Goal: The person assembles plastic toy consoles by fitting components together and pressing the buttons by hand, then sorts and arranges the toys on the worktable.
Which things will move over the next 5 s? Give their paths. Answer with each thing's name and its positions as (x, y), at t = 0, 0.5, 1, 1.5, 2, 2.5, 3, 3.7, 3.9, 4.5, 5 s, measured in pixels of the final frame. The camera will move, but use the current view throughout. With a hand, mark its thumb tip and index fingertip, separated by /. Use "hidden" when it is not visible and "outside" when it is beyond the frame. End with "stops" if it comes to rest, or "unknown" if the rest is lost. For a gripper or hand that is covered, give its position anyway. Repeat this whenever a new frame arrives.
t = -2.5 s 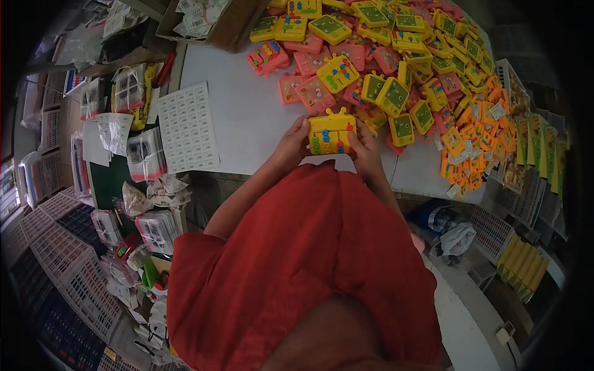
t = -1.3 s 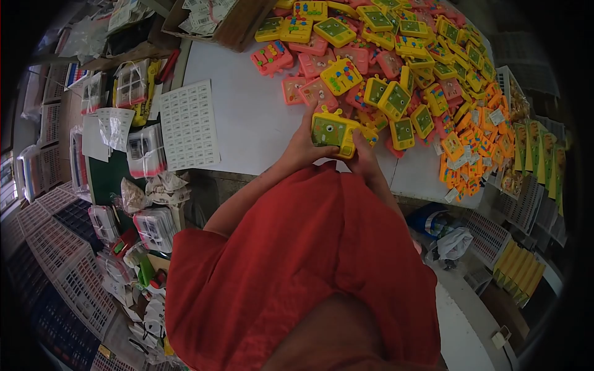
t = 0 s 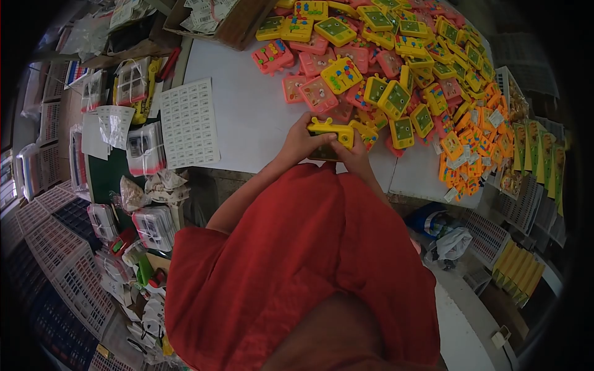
yellow toy console: (330, 138) (330, 133) (310, 130) (239, 124) stops
yellow toy console: (366, 135) (366, 135) (366, 135) (351, 131) (350, 128) (344, 140) (335, 136) (338, 136) (333, 139) (328, 137) (326, 129)
left hand: (332, 136)/(324, 121) (328, 141)/(324, 110) (313, 146)/(301, 111) (293, 123)/(283, 100) (341, 148)/(346, 129) (333, 138)/(334, 130) (326, 126)/(323, 112) (332, 135)/(326, 111) (329, 129)/(329, 118) (329, 129)/(323, 120) (328, 143)/(319, 106)
right hand: (334, 142)/(337, 130) (334, 144)/(345, 117) (324, 141)/(331, 120) (352, 146)/(363, 117) (341, 139)/(348, 117) (352, 153)/(352, 130) (351, 135)/(342, 124) (345, 130)/(346, 125) (339, 136)/(343, 129) (338, 131)/(339, 126) (330, 137)/(342, 109)

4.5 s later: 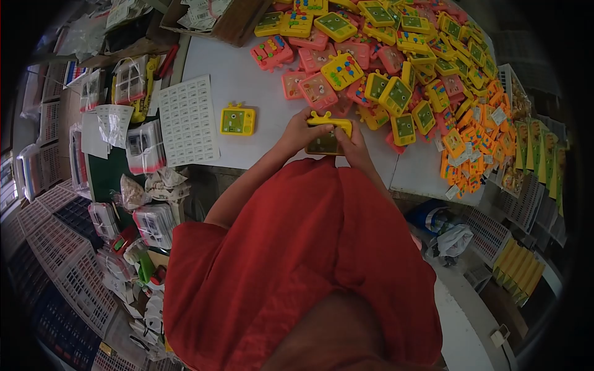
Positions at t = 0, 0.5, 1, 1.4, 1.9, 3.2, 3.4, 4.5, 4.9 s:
yellow toy console: (329, 134) (326, 126) (242, 103) (239, 82) stops
yellow toy console: (343, 70) (343, 70) (339, 70) (334, 84) (341, 140) (351, 152) (348, 151) (324, 143) (267, 114)
left hand: (329, 126)/(323, 117) (328, 141)/(319, 103) (245, 116)/(225, 93) (305, 117)/(290, 96) (347, 154)/(320, 116) (345, 145)/(340, 143) (345, 145)/(337, 140) (333, 153)/(304, 127) (272, 123)/(250, 110)
right hand: (338, 129)/(340, 124) (330, 135)/(342, 106) (329, 86)/(350, 60) (343, 91)/(338, 71) (362, 132)/(343, 126) (358, 148)/(352, 141) (357, 149)/(351, 140) (341, 149)/(334, 133) (335, 146)/(329, 141)

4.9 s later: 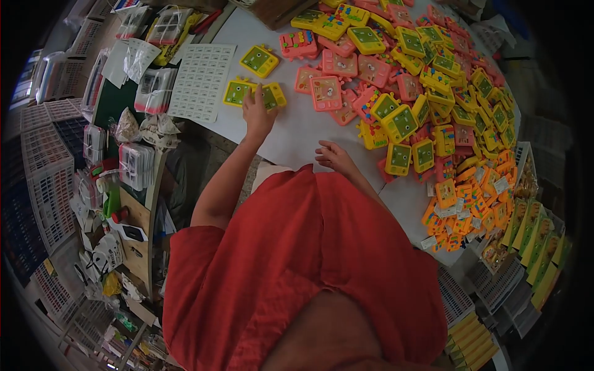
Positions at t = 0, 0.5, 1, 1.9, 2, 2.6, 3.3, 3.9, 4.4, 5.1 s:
pink toy console: (326, 93) (328, 97) (333, 130) (332, 129) (331, 132) (253, 180) (225, 264) (161, 251) (137, 250) (137, 250)
left hand: (272, 105)/(256, 85) (327, 100)/(321, 95) (324, 135)/(322, 118) (323, 141)/(321, 123) (321, 143)/(320, 126) (246, 196)/(245, 175) (225, 267)/(226, 263) (161, 260)/(162, 257) (223, 213)/(227, 209) (248, 193)/(246, 184)
right hand: (323, 147)/(320, 143) (341, 150)/(336, 145) (350, 137)/(351, 119) (345, 160)/(338, 138) (346, 160)/(338, 141) (327, 170)/(324, 164) (248, 201)/(243, 197) (220, 217)/(217, 212) (248, 221)/(247, 213) (322, 150)/(319, 134)

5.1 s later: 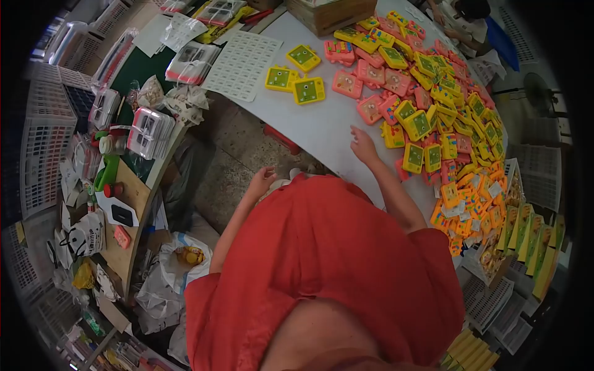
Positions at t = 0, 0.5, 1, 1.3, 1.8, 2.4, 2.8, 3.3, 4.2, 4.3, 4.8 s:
pink toy console: (347, 84) (335, 90) (362, 129) (374, 127) (375, 128) (382, 129) (379, 125) (382, 121) (344, 105) stops
yellow toy console: (417, 125) (417, 125) (417, 125) (417, 125) (417, 125) (417, 125) (417, 125) (417, 125) (408, 118) (395, 116) (390, 127)
left hand: (276, 175)/(272, 168) (303, 143)/(297, 136) (361, 122)/(352, 111) (374, 137)/(360, 100) (374, 123)/(370, 114) (378, 136)/(376, 119) (376, 123)/(370, 108) (378, 135)/(370, 100) (365, 120)/(367, 93) (382, 127)/(385, 93) (384, 139)/(377, 106)
right hand: (354, 141)/(351, 126) (341, 100)/(343, 79) (378, 125)/(373, 118) (391, 124)/(386, 116) (378, 130)/(385, 114) (381, 138)/(385, 122) (382, 137)/(390, 112) (384, 128)/(391, 113) (411, 128)/(410, 126) (401, 126)/(400, 122) (395, 124)/(398, 119)

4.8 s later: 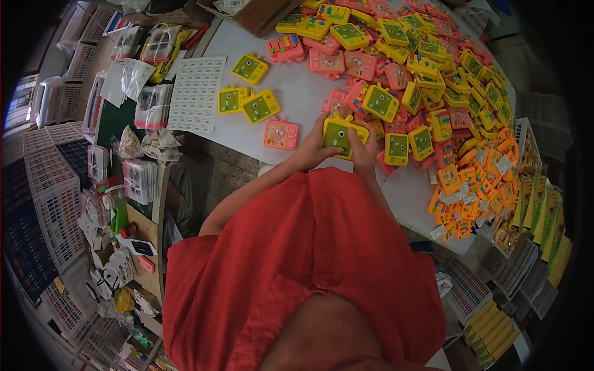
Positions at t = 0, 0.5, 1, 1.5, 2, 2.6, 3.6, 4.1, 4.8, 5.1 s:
yellow toy console: (344, 138) (336, 146) (331, 138) (333, 140) (327, 134) (302, 90) stops
yellow toy console: (381, 103) (381, 103) (381, 103) (381, 103) (381, 103) (365, 101) (334, 140) (332, 142) (330, 136) (291, 108)
left hand: (340, 151)/(328, 113) (333, 130)/(335, 127) (329, 125)/(323, 116) (331, 132)/(323, 116) (330, 149)/(315, 109) (325, 128)/(308, 96) (332, 133)/(329, 121) (334, 133)/(328, 126) (330, 150)/(321, 115) (293, 118)/(273, 89)
right hand: (351, 131)/(356, 122) (340, 144)/(346, 125) (338, 149)/(346, 120) (338, 151)/(349, 120) (338, 138)/(342, 120) (375, 114)/(373, 109) (337, 140)/(344, 128) (336, 141)/(342, 129) (336, 145)/(344, 123) (333, 130)/(350, 104)

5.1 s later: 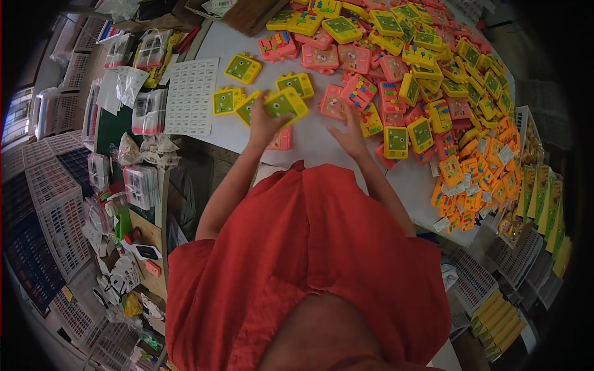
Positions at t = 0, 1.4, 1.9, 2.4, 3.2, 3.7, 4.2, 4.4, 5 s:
yellow toy console: (285, 107) (262, 74) stops
pink toy console: (358, 91) (331, 136) (325, 141) (324, 139) (257, 100) (263, 105) stops
pink toy console: (334, 102) (334, 102) (334, 102) (334, 102) (334, 102) (322, 108) (325, 124) (326, 124) (349, 127)
left hand: (288, 116)/(266, 89) (332, 144)/(312, 107) (323, 129)/(316, 124) (321, 133)/(312, 115) (263, 108)/(239, 90) (305, 135)/(297, 124) (319, 144)/(320, 122) (319, 140)/(319, 121) (320, 132)/(332, 131)
right hand: (329, 126)/(345, 99) (337, 128)/(336, 122) (330, 138)/(330, 127) (332, 146)/(336, 118) (331, 131)/(344, 106) (324, 121)/(325, 88) (321, 140)/(341, 102) (316, 142)/(342, 104) (342, 126)/(331, 113)

